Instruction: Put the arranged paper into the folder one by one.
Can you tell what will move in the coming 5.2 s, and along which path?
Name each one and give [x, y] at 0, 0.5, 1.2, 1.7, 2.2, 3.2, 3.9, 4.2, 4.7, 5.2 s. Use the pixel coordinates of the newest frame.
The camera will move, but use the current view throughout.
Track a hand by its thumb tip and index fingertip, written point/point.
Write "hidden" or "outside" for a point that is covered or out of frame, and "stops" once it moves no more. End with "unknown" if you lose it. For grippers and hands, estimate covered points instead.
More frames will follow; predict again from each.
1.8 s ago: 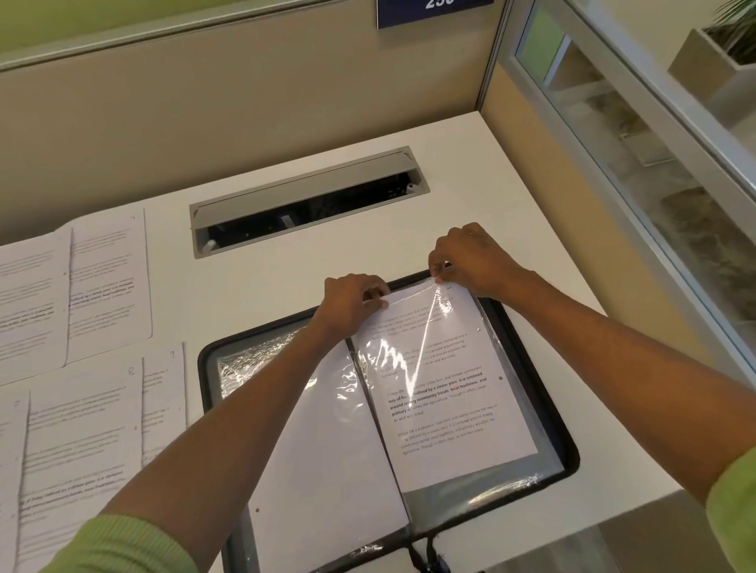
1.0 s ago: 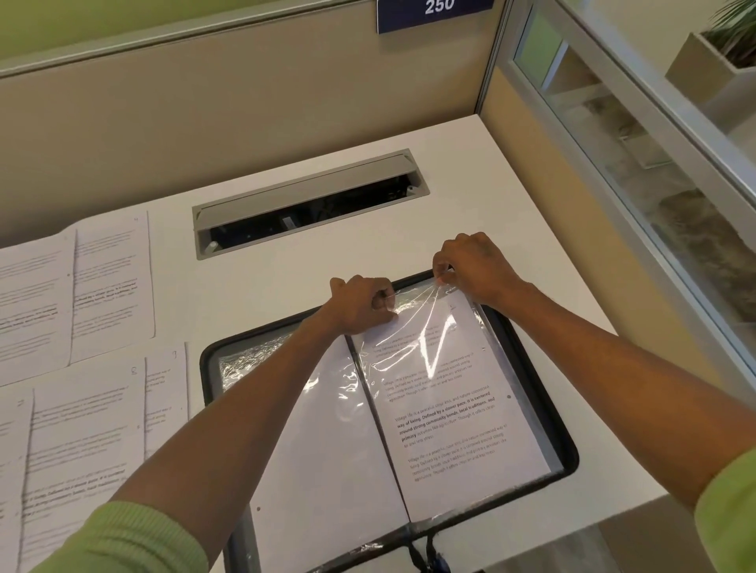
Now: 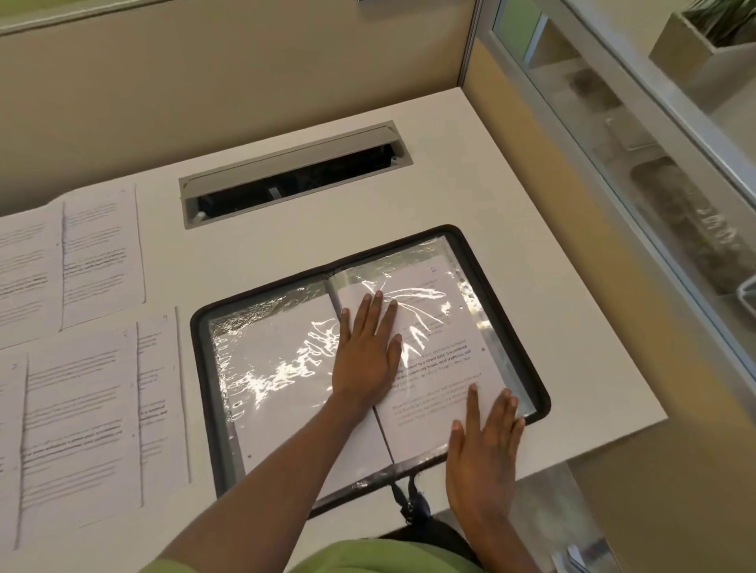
printed paper sheet: [428, 360] [389, 342] [310, 393] [295, 368] stops
printed paper sheet: [26, 278] [26, 278] [26, 278] [26, 278] [26, 278] [26, 278] [11, 278] [19, 279] [29, 280] [172, 312]
clear plastic folder sleeve: [428, 354] [389, 336] [309, 387] [294, 362] stops
left hand: [397, 333]/[390, 300] [355, 297]/[367, 295] [243, 365]/[247, 360] [285, 383]/[270, 352] [284, 395]/[268, 359] outside outside outside outside [93, 329]/[95, 321]
right hand: [462, 422]/[483, 389] [418, 438]/[416, 389] [378, 405]/[382, 362] [318, 432]/[323, 382] [313, 430]/[322, 380] [27, 306]/[51, 273] [1, 274]/[24, 253] [33, 276]/[25, 266] [46, 288]/[44, 272] [196, 312]/[199, 302]

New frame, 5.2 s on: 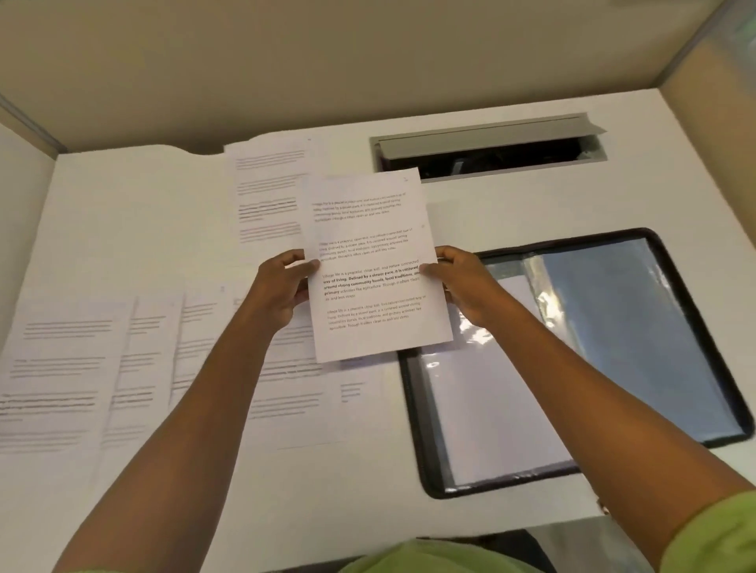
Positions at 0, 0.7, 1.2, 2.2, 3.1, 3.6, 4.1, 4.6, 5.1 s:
printed paper sheet: [373, 265] [606, 307] [692, 307] [677, 136] [562, 179] [556, 196] [550, 194] [549, 197] [547, 200]
clear plastic folder sleeve: [632, 343] [632, 343] [583, 383] [624, 360] [627, 352] [627, 355] [628, 355] [626, 356] [638, 354]
left hand: [318, 267]/[319, 260] [515, 288]/[509, 272] [553, 269]/[550, 256] [561, 260]/[560, 263] [562, 258]/[561, 258] [586, 259]/[581, 246] [609, 245]/[615, 247] [643, 252]/[647, 250] [668, 246]/[659, 240]
right hand: [422, 269]/[419, 259] [652, 298]/[637, 281] [745, 299]/[725, 286] [750, 131]/[739, 119] [599, 159]/[586, 152] [609, 191]/[594, 184] [604, 192]/[592, 184] [614, 201]/[596, 195] [611, 203]/[592, 204]

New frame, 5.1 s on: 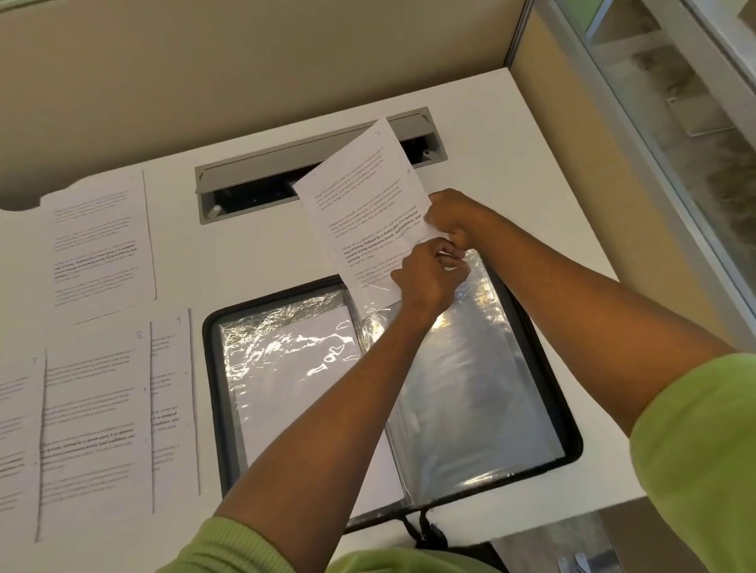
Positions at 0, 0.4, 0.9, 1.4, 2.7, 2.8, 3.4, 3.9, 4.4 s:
printed paper sheet: [373, 217] [387, 223] [398, 219] [399, 225] [418, 292] [419, 299] [432, 333] [438, 344] [450, 363]
left hand: [471, 265]/[467, 257] [457, 262]/[451, 254] [449, 243]/[437, 233] [342, 227]/[342, 231] [346, 245]/[340, 248] [347, 251]/[340, 252] [361, 266]/[356, 263] [379, 280]/[372, 265] [375, 276]/[380, 272]
right hand: [430, 216]/[416, 218] [441, 231]/[428, 230] [454, 245]/[446, 237] [444, 218]/[445, 216] [442, 223]/[447, 216] [445, 228]/[447, 222] [449, 244]/[446, 237] [450, 265]/[440, 249] [454, 261]/[450, 249]

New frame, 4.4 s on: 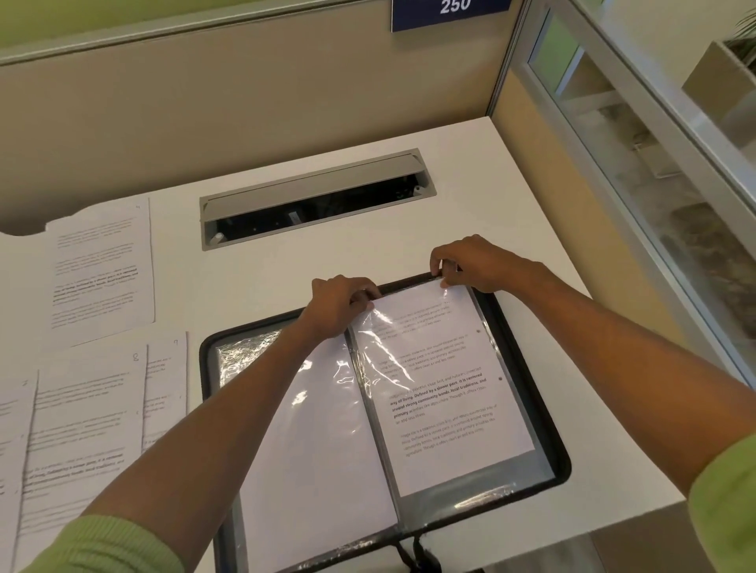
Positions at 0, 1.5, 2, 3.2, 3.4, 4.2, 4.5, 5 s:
printed paper sheet: [442, 385] [453, 412] [446, 413] [336, 430] [310, 451] [299, 416] stops
clear plastic folder sleeve: [451, 402] [451, 402] [451, 402] [337, 421] [310, 444] [298, 408] stops
left hand: [369, 301]/[374, 297] [409, 315]/[411, 281] [430, 389]/[427, 352] [308, 377]/[315, 388] [259, 404]/[262, 420] [295, 434]/[279, 395] [234, 441]/[213, 402] [36, 375]/[26, 342]
right hand: [444, 287]/[440, 276] [462, 286]/[458, 273] [466, 466]/[486, 427] [372, 528]/[379, 468] [368, 458]/[377, 406] [313, 470]/[327, 415] [271, 446]/[292, 397] [94, 344]/[123, 308]

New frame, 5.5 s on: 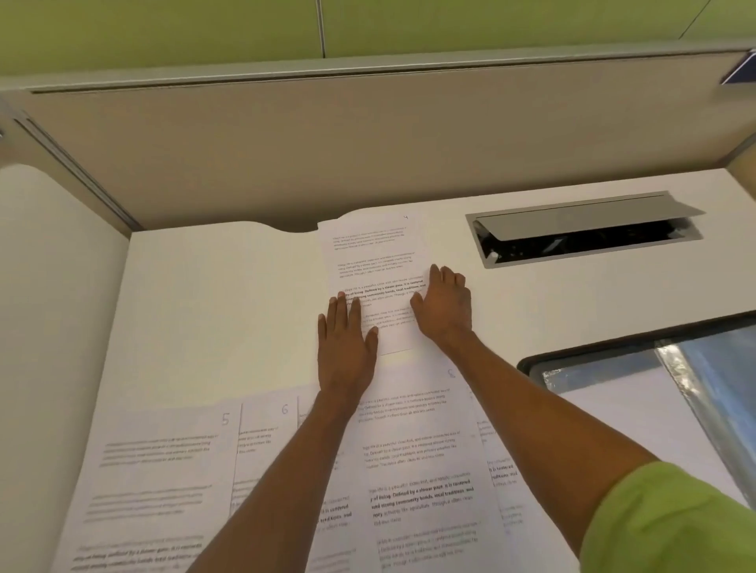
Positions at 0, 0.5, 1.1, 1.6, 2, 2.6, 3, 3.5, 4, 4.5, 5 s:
printed paper sheet: [380, 280] [377, 277] [426, 291] [584, 375] [739, 425] outside outside outside outside [690, 269] [659, 283]
clear plastic folder sleeve: [726, 396] [726, 396] [726, 396] [726, 396] [726, 396] [722, 473] [735, 449] outside outside stops
left hand: [369, 324]/[350, 296] [371, 325]/[351, 297] [386, 307]/[352, 295] [541, 373]/[538, 359] [702, 425]/[687, 407] [706, 370]/[695, 350] [706, 351]/[713, 348] [715, 351]/[714, 349] [727, 352]/[718, 346] [726, 343]/[713, 338] outside
right hand: [418, 291]/[437, 267] [423, 273]/[428, 267] [475, 294]/[477, 284] [658, 379]/[644, 363] outside outside outside outside outside [749, 259]/[729, 247] [725, 279]/[705, 275]

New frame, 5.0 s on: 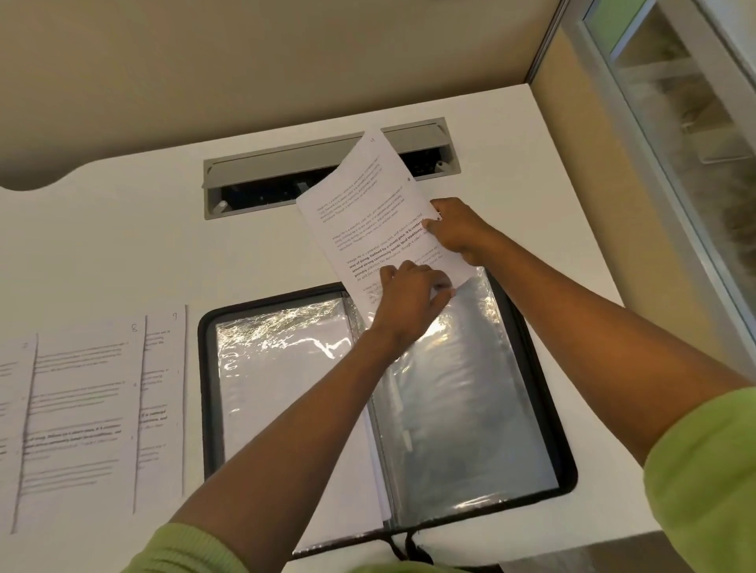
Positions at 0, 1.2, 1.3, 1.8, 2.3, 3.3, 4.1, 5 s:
printed paper sheet: [380, 227] [411, 239] [408, 238] [409, 252] [417, 298] [437, 358] [440, 374] [454, 405]
left hand: [450, 285]/[450, 289] [445, 252]/[439, 244] [395, 234]/[374, 218] [348, 241]/[344, 245] [353, 240]/[339, 247] [361, 282]/[357, 282] [373, 293]/[376, 283] [401, 309]/[398, 295]
right hand: [425, 221]/[420, 216] [460, 263]/[455, 258] [461, 263]/[454, 256] [447, 233]/[450, 230] [449, 235]/[458, 233] [460, 267]/[458, 263] [458, 282]/[460, 269] [470, 273]/[464, 277]

